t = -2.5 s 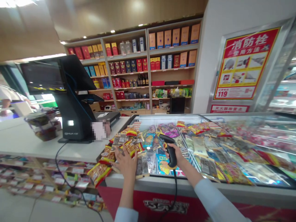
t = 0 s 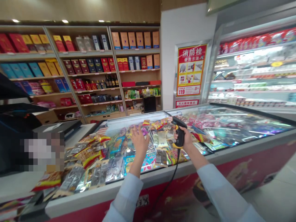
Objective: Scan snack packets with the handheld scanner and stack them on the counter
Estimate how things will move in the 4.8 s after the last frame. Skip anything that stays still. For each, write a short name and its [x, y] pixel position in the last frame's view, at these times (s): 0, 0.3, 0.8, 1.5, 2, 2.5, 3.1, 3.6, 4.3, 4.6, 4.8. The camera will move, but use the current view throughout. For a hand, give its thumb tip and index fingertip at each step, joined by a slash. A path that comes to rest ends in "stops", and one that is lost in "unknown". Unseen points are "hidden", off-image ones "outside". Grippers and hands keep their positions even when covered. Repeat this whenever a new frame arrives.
black and yellow barcode scanner: [180, 132] [193, 133] [191, 137] [188, 141] [188, 141] [188, 141] [188, 142] [178, 138] [121, 146] [118, 152] [118, 151]
clear packet of dark snacks: hidden [168, 144] [168, 144] [158, 127] [158, 126] [158, 127] [157, 127] [128, 134] [73, 146] [73, 149] [72, 150]
left hand: [146, 134]/[139, 127] [165, 137]/[162, 128] [174, 147]/[168, 140] [161, 133]/[160, 134] [161, 132]/[159, 130] [160, 135]/[158, 132] [161, 134]/[159, 132] unknown
right hand: [179, 128]/[177, 128] [192, 129]/[189, 129] [190, 133]/[187, 134] [186, 135]/[184, 137] [187, 135]/[183, 138] [187, 136]/[183, 138] [187, 136]/[184, 137] [175, 134]/[173, 135] [119, 141]/[117, 144] [116, 146]/[114, 150] [116, 146]/[114, 150]

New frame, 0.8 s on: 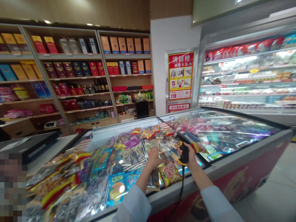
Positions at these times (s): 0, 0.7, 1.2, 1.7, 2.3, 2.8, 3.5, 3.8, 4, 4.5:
black and yellow barcode scanner: [185, 149] [182, 153] [182, 154] [182, 154] [182, 154] [170, 152] [100, 166] [98, 174] stops
clear packet of dark snacks: [160, 157] [148, 138] [148, 136] [147, 137] [147, 138] [112, 149] [31, 175] [31, 178] [30, 179] [34, 179]
left hand: [166, 160]/[160, 152] [152, 144]/[150, 146] [151, 143]/[149, 141] [151, 147]/[149, 144] [152, 146]/[150, 144] unknown
right hand: [183, 143]/[181, 144] [180, 146]/[177, 149] [180, 147]/[176, 149] [180, 147]/[176, 150] [180, 147]/[177, 148] [167, 146]/[165, 148] [98, 160]/[96, 165] [95, 166]/[93, 171] stops

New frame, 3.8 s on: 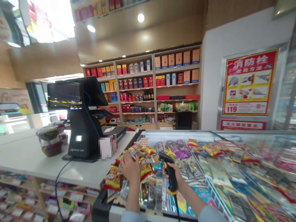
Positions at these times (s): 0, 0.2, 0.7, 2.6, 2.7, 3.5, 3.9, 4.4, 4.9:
black and yellow barcode scanner: [170, 171] [170, 170] [171, 170] outside outside outside [280, 180] [267, 181] [259, 180]
clear packet of dark snacks: hidden hidden hidden [230, 152] [230, 152] [230, 147] [210, 136] [209, 139] [178, 142]
left hand: [135, 154]/[130, 151] [135, 156]/[130, 150] [134, 158]/[133, 154] [227, 155]/[223, 150] [229, 153]/[224, 150] [231, 156]/[223, 143] [214, 148]/[209, 133] [211, 149]/[206, 134] unknown
right hand: [167, 163]/[165, 167] [168, 163]/[165, 167] [169, 162]/[166, 166] [292, 177]/[287, 180] [292, 177]/[287, 180] [290, 177]/[286, 181] [271, 168]/[268, 171] [257, 169]/[255, 174] [248, 169]/[246, 174]

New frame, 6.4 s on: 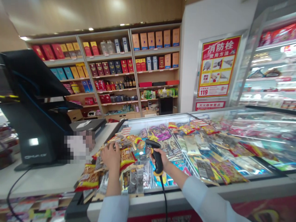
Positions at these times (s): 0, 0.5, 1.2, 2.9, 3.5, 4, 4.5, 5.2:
black and yellow barcode scanner: [156, 155] [156, 156] hidden [230, 136] [221, 141] [216, 142] [171, 143] [157, 150]
yellow and red snack packet: hidden hidden [192, 129] [185, 125] [179, 127] [180, 128] [133, 135] [121, 140]
left hand: [116, 144]/[114, 143] [115, 144]/[113, 143] [163, 128]/[162, 125] [185, 125]/[180, 120] [182, 134]/[178, 123] [178, 135]/[175, 128] [136, 137]/[134, 130] [127, 140]/[124, 135]

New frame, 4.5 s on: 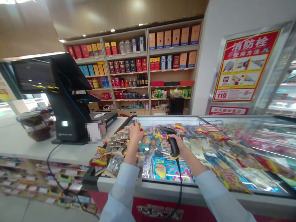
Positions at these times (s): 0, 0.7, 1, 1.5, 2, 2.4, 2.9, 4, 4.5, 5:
black and yellow barcode scanner: [173, 141] [159, 146] [159, 146] [159, 146] [158, 146] [157, 145] [183, 138] [257, 160] [260, 159] [248, 156]
yellow and red snack packet: [138, 129] [128, 132] [128, 133] [129, 132] [129, 132] [129, 131] hidden [137, 133] stops
left hand: [141, 131]/[140, 125] [133, 133]/[131, 128] [133, 133]/[131, 130] [132, 134]/[131, 130] [131, 133]/[131, 131] [130, 132]/[130, 130] [147, 127]/[146, 124] [209, 141]/[207, 135] unknown
right hand: [169, 136]/[168, 139] [157, 141]/[155, 143] [157, 141]/[155, 144] [157, 141]/[155, 144] [157, 141]/[154, 144] [157, 139]/[155, 143] [181, 132]/[179, 135] [253, 152]/[250, 156] [256, 152]/[251, 156] [242, 148]/[240, 152]

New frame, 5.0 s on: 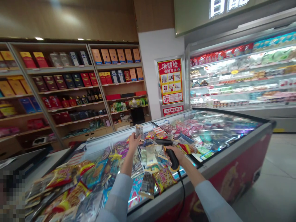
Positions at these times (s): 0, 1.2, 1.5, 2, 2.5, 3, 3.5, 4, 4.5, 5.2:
black and yellow barcode scanner: [170, 152] [117, 172] [104, 180] [106, 181] [106, 181] [115, 168] [160, 151] [183, 152] [185, 155] [185, 158]
clear packet of dark snacks: hidden [67, 174] [56, 185] [49, 197] [50, 195] [47, 185] stops
clear packet of dark snacks: hidden hidden hidden hidden hidden hidden [164, 151] [164, 151] [165, 151] [157, 142]
right hand: [167, 147]/[166, 151] [113, 166]/[111, 171] [101, 175]/[99, 181] [103, 175]/[101, 179] [103, 176]/[101, 180] [112, 165]/[112, 168] [156, 146]/[155, 148] [179, 148]/[179, 149] [182, 150]/[181, 152] [182, 152]/[180, 156]

